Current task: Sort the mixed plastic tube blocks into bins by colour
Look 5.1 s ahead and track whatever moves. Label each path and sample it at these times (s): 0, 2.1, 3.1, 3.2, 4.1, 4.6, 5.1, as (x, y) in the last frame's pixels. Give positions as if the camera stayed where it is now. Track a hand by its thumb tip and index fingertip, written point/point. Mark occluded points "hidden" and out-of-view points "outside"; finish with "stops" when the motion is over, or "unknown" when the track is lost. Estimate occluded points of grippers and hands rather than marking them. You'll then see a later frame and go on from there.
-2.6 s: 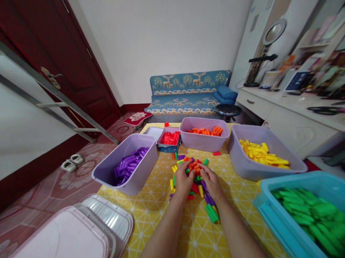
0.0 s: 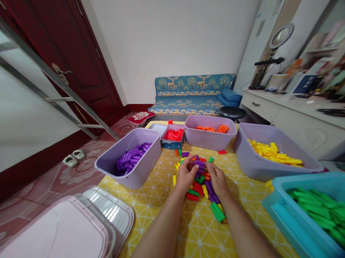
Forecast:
left hand: (200, 165)/(197, 156) (220, 190)/(214, 185) (193, 164)/(194, 160) (195, 165)/(195, 160) (193, 168)/(199, 166) stops
right hand: (208, 164)/(202, 165) (211, 163)/(202, 167) (201, 168)/(200, 165) (201, 168)/(200, 165) (199, 168)/(197, 161) (200, 170)/(199, 166) (202, 181)/(197, 172)

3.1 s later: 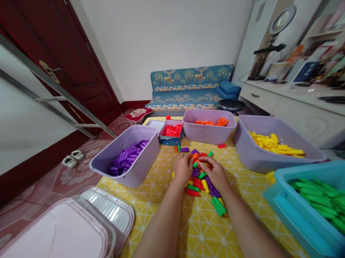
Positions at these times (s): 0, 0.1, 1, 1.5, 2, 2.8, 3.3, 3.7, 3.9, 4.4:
left hand: (192, 159)/(193, 155) (194, 160)/(194, 155) (193, 164)/(199, 161) (193, 163)/(198, 158) (192, 164)/(198, 158) (192, 162)/(197, 158) (186, 162)/(193, 156) (181, 160)/(187, 156) (178, 159)/(181, 150) (177, 160)/(177, 148)
right hand: (201, 163)/(199, 160) (201, 163)/(199, 160) (199, 164)/(196, 156) (199, 165)/(198, 161) (201, 176)/(197, 167) (219, 132)/(221, 127) (218, 146)/(220, 145) (202, 148)/(204, 156) (186, 150)/(184, 150) (181, 151)/(179, 148)

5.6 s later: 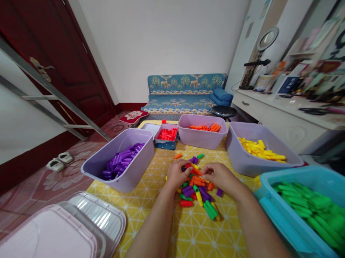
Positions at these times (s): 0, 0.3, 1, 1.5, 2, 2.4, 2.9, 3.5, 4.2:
yellow tube block: (199, 199) (200, 201) (221, 144) hidden hidden hidden hidden hidden hidden
yellow tube block: hidden hidden (204, 175) (203, 174) hidden hidden hidden (210, 156) hidden
left hand: (192, 168)/(193, 164) (190, 167)/(191, 163) (190, 166)/(191, 162) (189, 167)/(191, 162) (186, 163)/(191, 162) (184, 165)/(183, 158) (197, 195)/(192, 164) (185, 166)/(185, 161) (196, 174)/(194, 165)
right hand: (203, 177)/(202, 177) (199, 198)/(201, 190) (224, 148)/(224, 144) (209, 177)/(204, 173) (201, 175)/(197, 169) (203, 180)/(199, 170) (201, 180)/(197, 171) (211, 160)/(211, 156) (246, 148)/(244, 144)

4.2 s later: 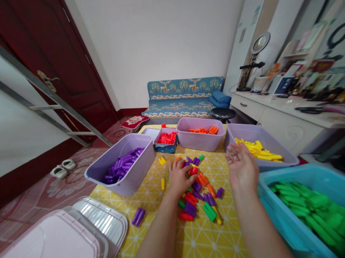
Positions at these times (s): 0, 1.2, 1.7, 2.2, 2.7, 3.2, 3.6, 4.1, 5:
left hand: (196, 176)/(193, 168) (169, 142)/(169, 143) (181, 169)/(180, 164) (166, 221)/(160, 200) (204, 254)/(182, 201) (200, 185)/(194, 169) (189, 170)/(191, 169) (190, 171)/(190, 171) (187, 169)/(189, 165)
right hand: (240, 149)/(239, 145) (198, 166)/(195, 167) (197, 166)/(195, 167) (197, 167)/(196, 168) (196, 167)/(196, 168) (198, 164)/(196, 167) (200, 164)/(199, 163) (202, 184)/(196, 179) (191, 166)/(192, 162)

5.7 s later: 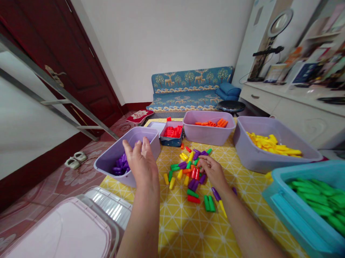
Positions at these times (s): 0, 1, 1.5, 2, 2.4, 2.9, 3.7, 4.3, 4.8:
purple tube block: hidden hidden (191, 157) (177, 151) (142, 140) hidden hidden hidden hidden
purple double tube block: hidden hidden hidden (197, 164) (197, 164) (197, 164) (195, 161) (143, 136) hidden
left hand: (141, 142)/(123, 140) (198, 169)/(197, 153) (194, 159)/(196, 154) (177, 149)/(179, 147) (141, 141)/(142, 133) (159, 142)/(160, 139) (196, 164)/(196, 160) (149, 139)/(135, 132) (167, 142)/(168, 136)
right hand: (200, 160)/(199, 158) (207, 169)/(199, 159) (198, 162)/(197, 153) stops

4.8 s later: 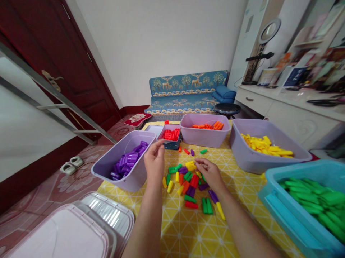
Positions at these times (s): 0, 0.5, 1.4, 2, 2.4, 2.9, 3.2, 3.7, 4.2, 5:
red double tube block: (195, 181) (195, 181) (195, 166) (172, 143) hidden hidden hidden hidden hidden hidden
purple tube block: (192, 152) (192, 152) (192, 152) (192, 152) (192, 152) (192, 153) (193, 157) (199, 163) stops
red tube block: (187, 151) (187, 151) (187, 151) (187, 151) (187, 151) (188, 155) (189, 157) (192, 160) hidden hidden
left hand: (165, 146)/(165, 140) (191, 171)/(197, 165) (197, 168)/(194, 168) (174, 140)/(173, 142) (176, 139)/(163, 133) (191, 156)/(192, 150) (190, 159)/(193, 158) (192, 160)/(195, 159) (186, 161)/(189, 168) (190, 166)/(192, 170)
right hand: (196, 164)/(195, 161) (199, 169)/(198, 167) (196, 166)/(197, 166) (198, 164)/(196, 163) (197, 165)/(195, 164) (197, 165)/(194, 164) (196, 165)/(194, 164) (197, 167)/(195, 160) (194, 170)/(189, 168) (199, 164)/(204, 171)

